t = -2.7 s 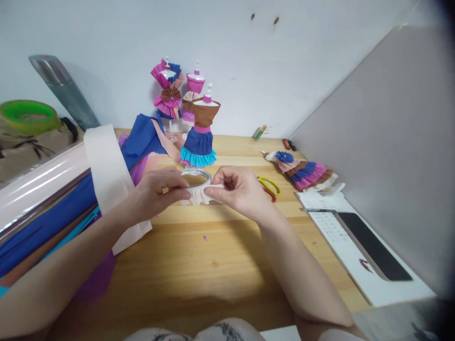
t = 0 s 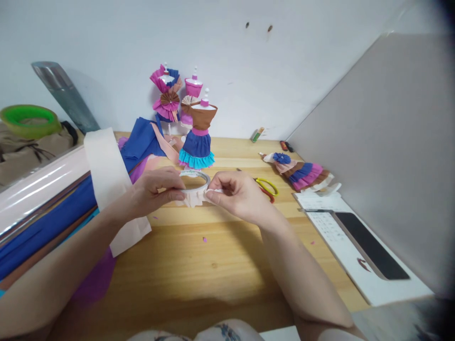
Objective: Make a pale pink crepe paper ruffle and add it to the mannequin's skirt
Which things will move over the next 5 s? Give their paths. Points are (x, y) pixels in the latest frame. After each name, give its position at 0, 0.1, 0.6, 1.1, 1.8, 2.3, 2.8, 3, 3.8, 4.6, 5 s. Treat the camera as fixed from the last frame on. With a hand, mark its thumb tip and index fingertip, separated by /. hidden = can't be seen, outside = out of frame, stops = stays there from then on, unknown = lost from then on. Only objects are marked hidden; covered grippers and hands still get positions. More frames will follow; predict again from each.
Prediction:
pale pink crepe paper ruffle strip: (196, 197) (196, 197) (196, 202) (195, 196) (198, 203) (192, 212) (191, 204) (191, 197) stops
white double-sided tape roll: (193, 180) (193, 180) (192, 182) (192, 182) (192, 191) (192, 198) (193, 191) (187, 185) stops
left hand: (188, 194)/(183, 199) (188, 195)/(183, 200) (191, 205)/(188, 206) (182, 194)/(184, 196) (179, 203)/(187, 207) (193, 206)/(177, 217) (189, 200)/(176, 210) (186, 195)/(178, 204) (188, 196)/(183, 204) stops
right hand: (205, 194)/(213, 198) (205, 193)/(215, 198) (205, 194)/(218, 198) (205, 193)/(220, 196) (204, 199)/(210, 199) (195, 206)/(201, 203) (195, 199)/(197, 185) (195, 196)/(201, 179) (196, 198)/(203, 201) stops

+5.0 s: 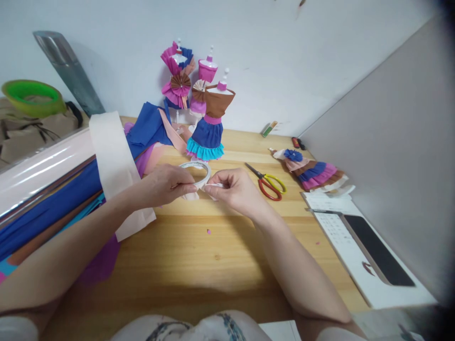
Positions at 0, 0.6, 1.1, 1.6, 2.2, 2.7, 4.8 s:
pale pink crepe paper ruffle strip: (198, 189) (201, 187) (201, 184) (212, 191) (204, 187) (204, 182) (209, 168)
left hand: (198, 186)/(186, 194) (202, 186)/(188, 192) (197, 179)/(184, 189) (199, 181)/(182, 190) (203, 188)/(187, 194) (195, 182)/(181, 193) (149, 136)/(157, 163)
right hand: (203, 188)/(210, 195) (206, 184)/(212, 193) (205, 180)/(210, 187) (202, 179)/(211, 187) (205, 181)/(215, 189) (211, 179)/(220, 183) (219, 176)/(222, 173)

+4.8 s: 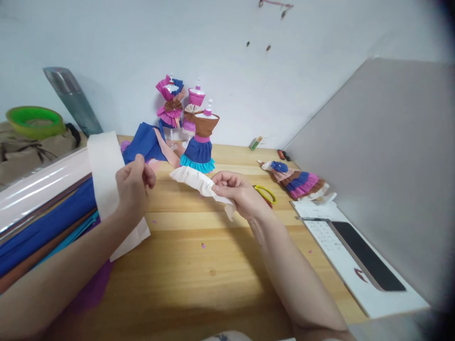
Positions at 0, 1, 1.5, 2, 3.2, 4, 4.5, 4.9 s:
pale pink crepe paper ruffle strip: (200, 183) (194, 191) (190, 199) (191, 210) (191, 217) (182, 220) (195, 253) (203, 258)
white double-sided tape roll: hidden (192, 180) (193, 186) (191, 195) (189, 205) (174, 229) (186, 238) (195, 245)
left hand: (145, 156)/(152, 180) (194, 187)/(189, 201) (168, 165)/(169, 182) (183, 205)/(174, 212) (181, 210)/(162, 214) (181, 213)/(169, 228) (196, 218)/(193, 252) (210, 248)/(187, 250)
right hand: (209, 190)/(212, 187) (203, 194)/(205, 194) (204, 199)/(204, 199) (202, 204)/(201, 201) (200, 209)/(202, 208) (197, 238)/(197, 230) (214, 252)/(214, 250) (222, 235)/(213, 239)

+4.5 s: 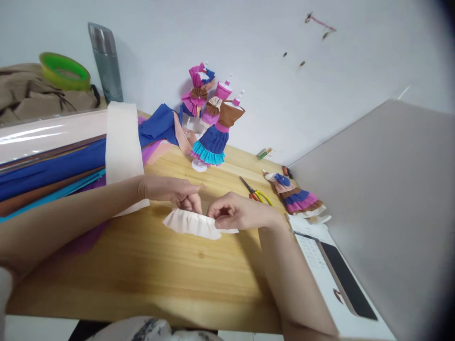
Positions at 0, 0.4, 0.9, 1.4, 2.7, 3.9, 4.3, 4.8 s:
pale pink crepe paper ruffle strip: (195, 224) (200, 233) (191, 232) (185, 231) (183, 228) (181, 224) (184, 226) (184, 227)
white double-sided tape roll: (188, 210) (194, 220) (191, 209) (185, 211) stops
left hand: (205, 190)/(193, 223) (210, 224)/(186, 221) (198, 222)/(178, 220) (191, 223)/(170, 225) (190, 221)/(171, 224) (188, 213)/(170, 216) (189, 217)/(170, 217) (189, 219)/(170, 218)
right hand: (211, 229)/(211, 229) (221, 217)/(211, 220) (206, 217)/(215, 218) (200, 219)/(205, 222) (203, 220)/(202, 224) (199, 216)/(202, 222) stops

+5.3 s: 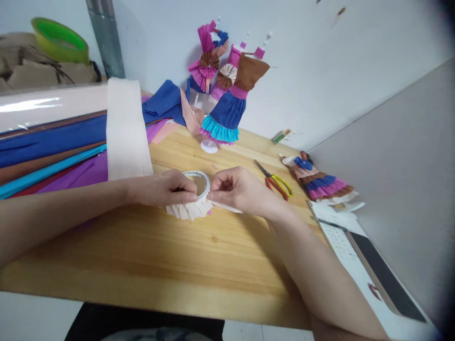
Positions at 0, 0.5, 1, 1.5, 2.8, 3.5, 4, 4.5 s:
pale pink crepe paper ruffle strip: (193, 208) (188, 208) (190, 198) (199, 195) (189, 180) (192, 185) (191, 180) (192, 188)
white double-sided tape roll: (195, 186) (192, 188) hidden hidden hidden (191, 172) (192, 169) (193, 173)
left hand: (200, 200)/(177, 199) (201, 197)/(171, 199) (195, 192)/(178, 199) (197, 188)/(188, 202) (189, 171)/(177, 185) (182, 178)/(173, 189) (184, 176)/(170, 185) (183, 180)/(172, 188)
right hand: (207, 196)/(216, 199) (199, 203)/(203, 199) (187, 194)/(195, 190) (215, 178)/(198, 182) (212, 185)/(207, 184) (192, 192)/(207, 194) (195, 185)/(200, 192) (196, 185)/(196, 192)

